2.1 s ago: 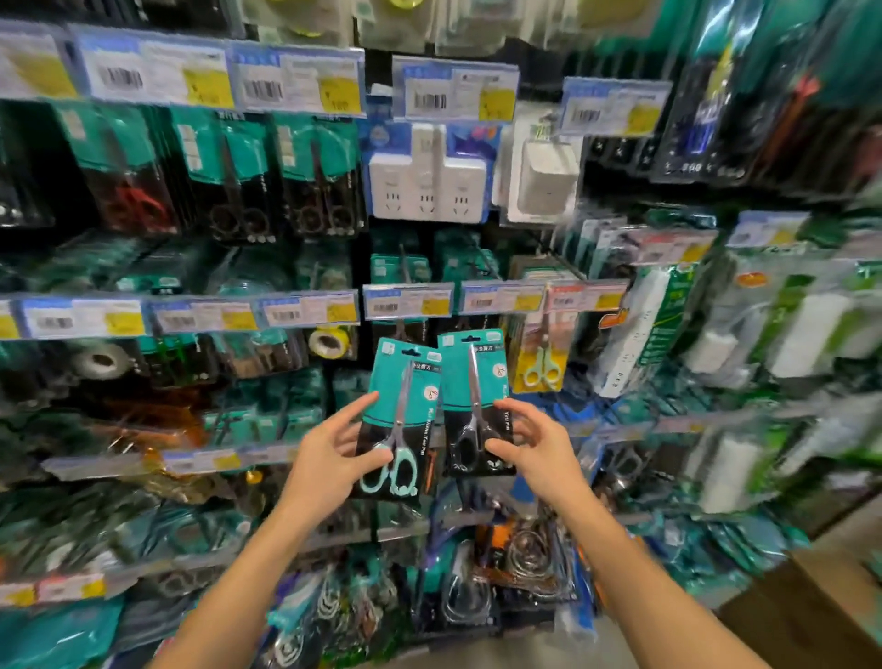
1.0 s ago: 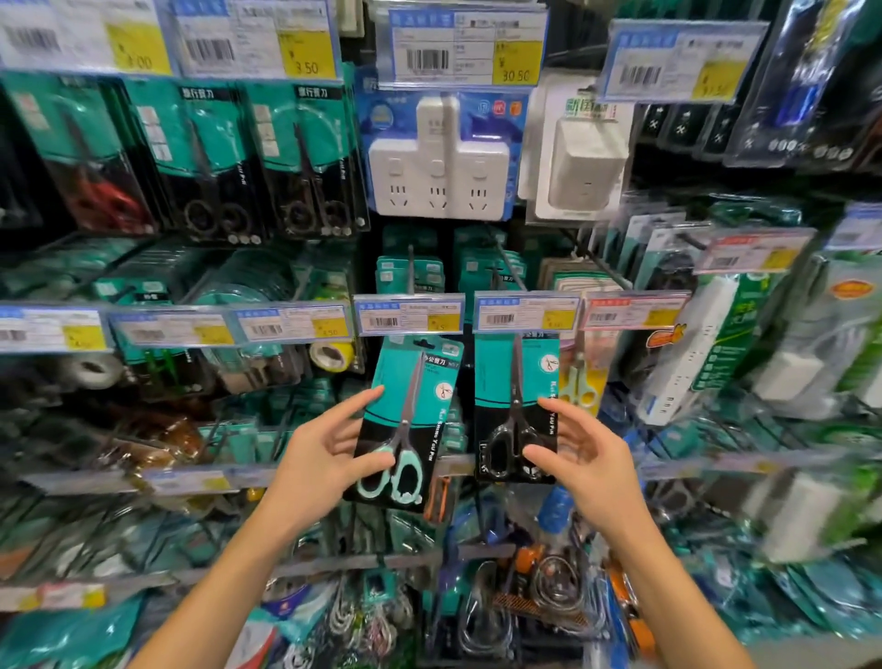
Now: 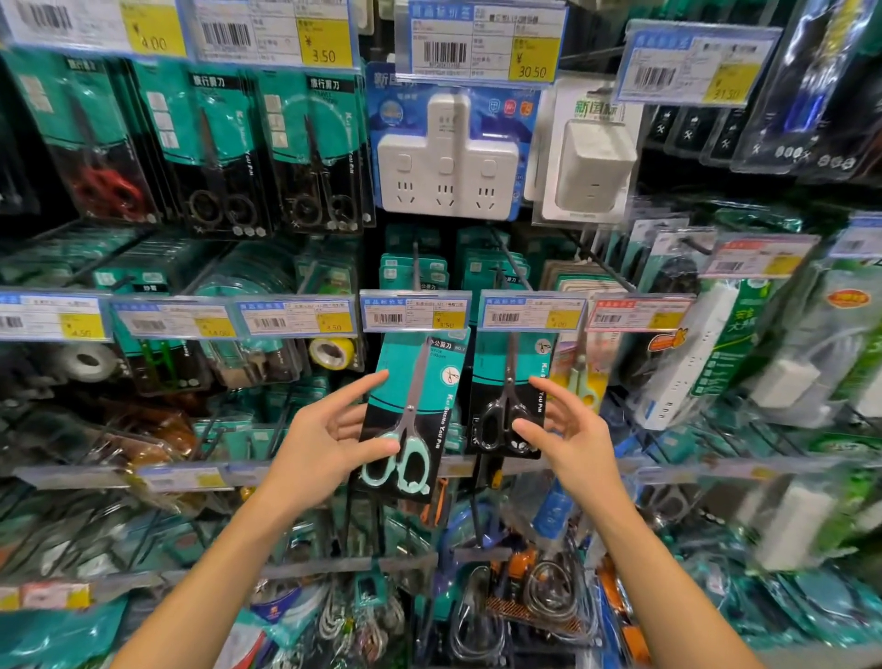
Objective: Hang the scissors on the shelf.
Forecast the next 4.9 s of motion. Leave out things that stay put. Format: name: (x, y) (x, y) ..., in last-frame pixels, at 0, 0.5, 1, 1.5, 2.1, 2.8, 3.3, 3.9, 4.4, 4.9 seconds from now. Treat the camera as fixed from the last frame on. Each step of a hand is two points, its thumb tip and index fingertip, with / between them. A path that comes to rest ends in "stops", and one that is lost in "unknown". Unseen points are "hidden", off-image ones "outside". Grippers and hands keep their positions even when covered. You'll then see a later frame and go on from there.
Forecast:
mint-handled scissors pack: (411, 412) (401, 405) (396, 399) (397, 397) (409, 407) (419, 387) (413, 386) (415, 358) (414, 345) (414, 334)
black-handled scissors pack: (510, 379) (504, 352) (494, 332) (499, 333) (495, 316) stops
left hand: (401, 444)/(386, 371) (392, 439)/(382, 366) (384, 427)/(379, 357) (388, 430)/(381, 357) (398, 447)/(381, 363) (410, 426)/(393, 354) (406, 426)/(384, 361) (408, 406)/(397, 360) (398, 390)/(398, 353) (402, 403)/(393, 345)
right hand: (516, 422)/(526, 379) (510, 393)/(518, 362) (495, 369)/(506, 341) (492, 377)/(505, 348) (417, 444)/(423, 400) (431, 422)/(434, 386) (424, 418)/(428, 379) (428, 405)/(427, 372) (428, 384)/(427, 354) (417, 381)/(421, 351)

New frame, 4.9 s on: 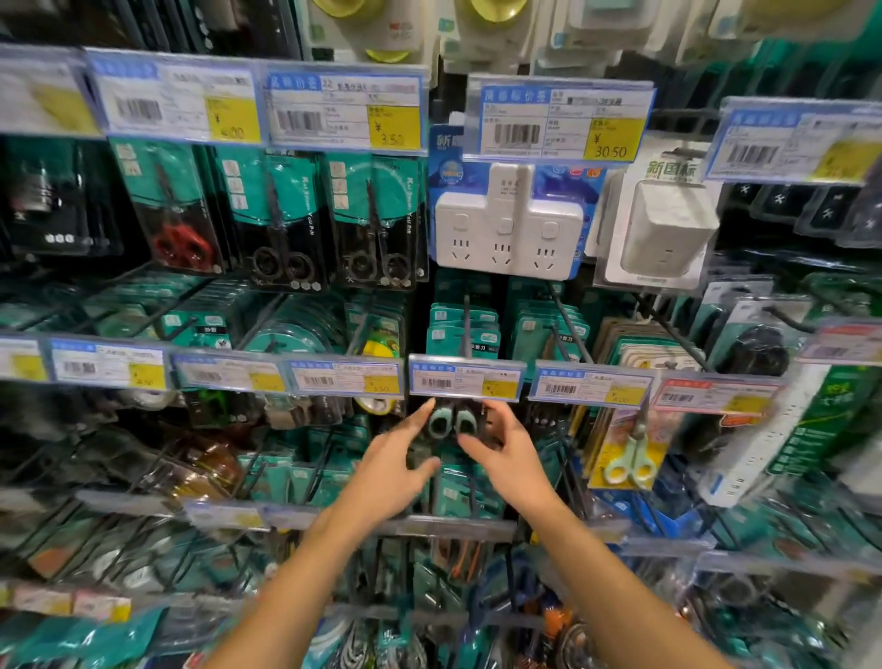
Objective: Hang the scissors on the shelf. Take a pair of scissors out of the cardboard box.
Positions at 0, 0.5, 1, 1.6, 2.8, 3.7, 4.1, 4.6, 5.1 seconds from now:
left hand: (444, 458)/(437, 395) (441, 573)/(445, 512) outside outside outside outside outside outside outside
right hand: (460, 435)/(466, 405) (468, 568)/(495, 505) outside unknown

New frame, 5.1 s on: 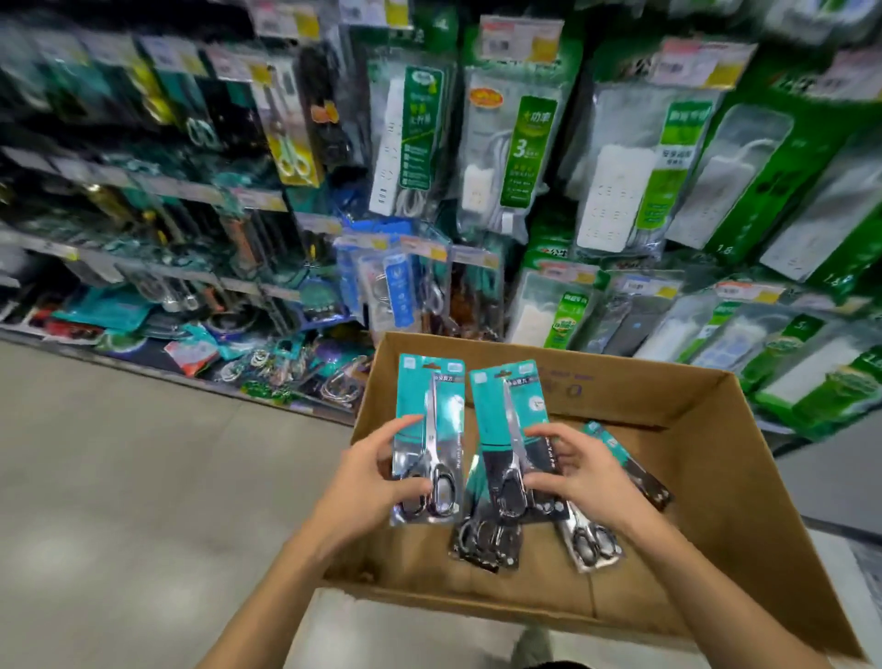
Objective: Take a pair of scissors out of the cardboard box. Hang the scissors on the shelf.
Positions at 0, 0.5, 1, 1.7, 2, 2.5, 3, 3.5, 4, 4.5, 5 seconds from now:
black-handled scissors pack: (429, 440) (127, 493) outside (20, 281) (84, 248) (130, 178) (157, 161) (151, 154) (140, 147) (154, 152) (161, 152)
black-handled scissors pack: (518, 441) (194, 468) (9, 447) (54, 264) (101, 233) (165, 173) (173, 125) (175, 99) (187, 113) (203, 108) (212, 101)
left hand: (428, 493)/(425, 422) (91, 575)/(63, 487) outside outside (29, 251)/(47, 210) (90, 177)/(93, 134) (122, 161)/(127, 123) (123, 152)/(125, 112) (108, 148)/(106, 103) (116, 153)/(121, 111) (126, 150)/(133, 111)
right hand: (527, 488)/(526, 441) (214, 525)/(213, 460) (44, 491)/(32, 434) (69, 307)/(75, 264) (114, 274)/(122, 234) (175, 208)/(187, 181) (189, 158)/(194, 130) (187, 133)/(201, 109) (206, 156)/(210, 124) (219, 145)/(228, 118) (228, 135)/(233, 108)

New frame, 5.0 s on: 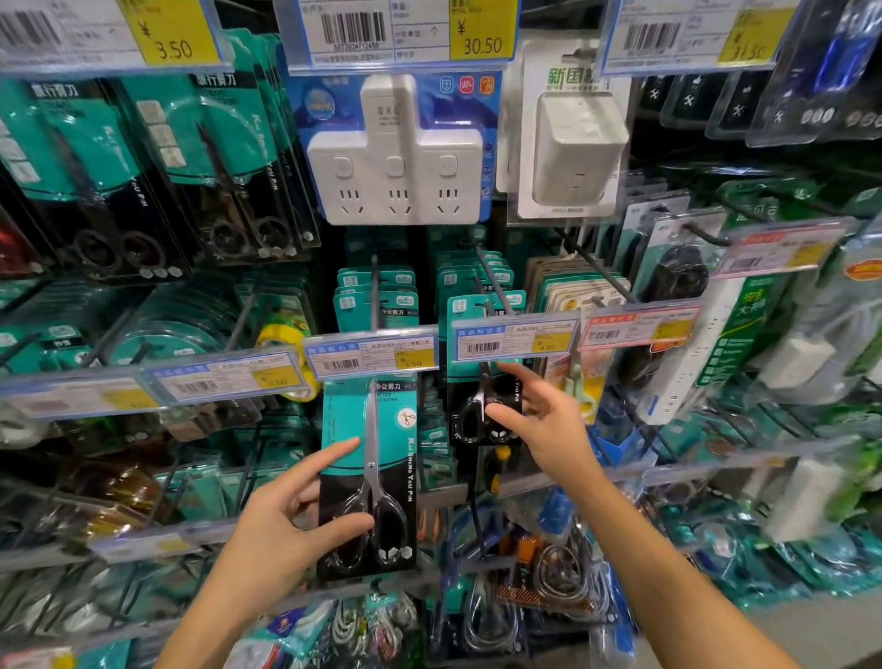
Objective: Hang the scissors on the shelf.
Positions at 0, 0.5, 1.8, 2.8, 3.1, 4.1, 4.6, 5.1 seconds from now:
black-handled scissors pack: (369, 473) (377, 474) (383, 483) (384, 432) (387, 428) (383, 375) (386, 367) (387, 352)
black-handled scissors pack: (485, 368) (478, 356) (477, 330) stops
left hand: (375, 526)/(362, 439) (374, 529)/(371, 445) (382, 558)/(371, 462) (385, 489)/(373, 401) (390, 483)/(376, 403) (377, 418)/(370, 377) (376, 405)/(368, 384) (379, 428)/(366, 373)
right hand: (485, 405)/(493, 361) (481, 382)/(489, 356) (407, 541)/(404, 482) (407, 475)/(409, 419) (410, 467)/(412, 413) (398, 414)/(399, 380) (401, 401)/(406, 374) (402, 414)/(405, 376)

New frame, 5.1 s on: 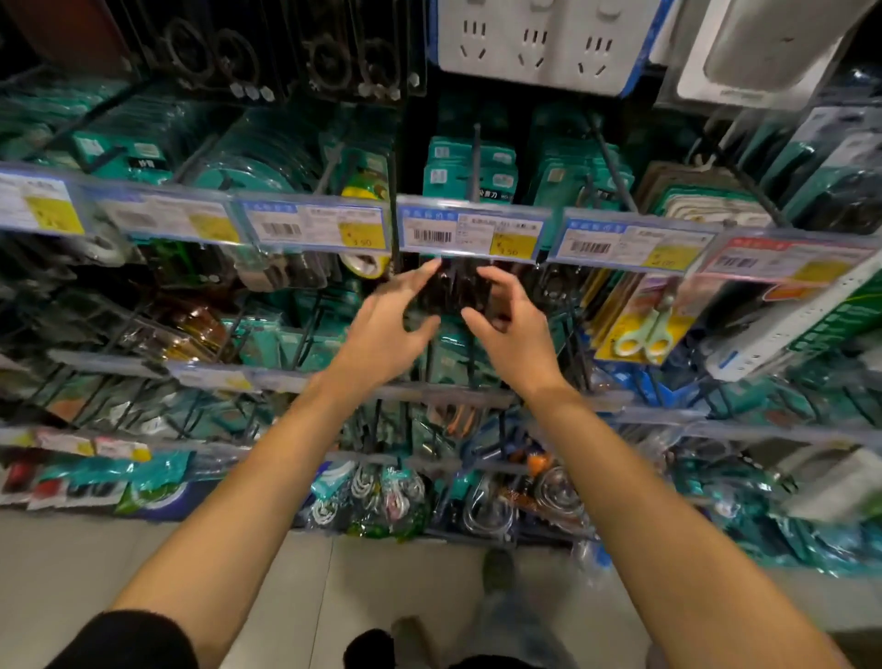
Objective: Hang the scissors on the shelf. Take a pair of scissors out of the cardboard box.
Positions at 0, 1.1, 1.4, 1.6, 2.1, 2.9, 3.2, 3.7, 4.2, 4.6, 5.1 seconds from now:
left hand: (440, 319)/(436, 259) outside outside outside outside outside outside outside outside outside unknown
right hand: (466, 308)/(476, 271) outside outside outside outside outside outside outside outside outside outside

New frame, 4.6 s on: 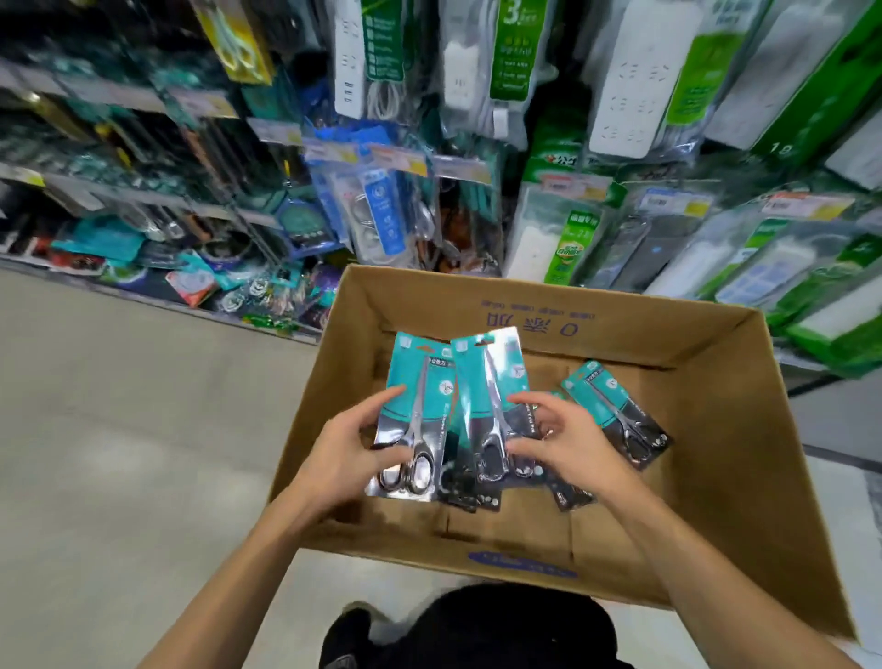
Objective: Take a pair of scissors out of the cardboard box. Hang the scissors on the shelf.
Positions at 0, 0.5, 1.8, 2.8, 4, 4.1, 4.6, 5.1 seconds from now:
black-handled scissors pack: (413, 417) (81, 457) outside outside (42, 21) (52, 29) (37, 23) (36, 28)
black-handled scissors pack: (498, 408) (211, 410) outside (25, 73) outside (121, 2) (135, 4) outside
left hand: (411, 456)/(405, 389) (63, 521)/(40, 434) outside outside (15, 35)/outside (24, 47)/outside (17, 44)/outside (23, 52)/outside
right hand: (506, 448)/(508, 401) (222, 470)/(211, 410) outside (15, 99)/(13, 57) (97, 22)/outside (104, 32)/outside (125, 36)/outside (150, 25)/outside

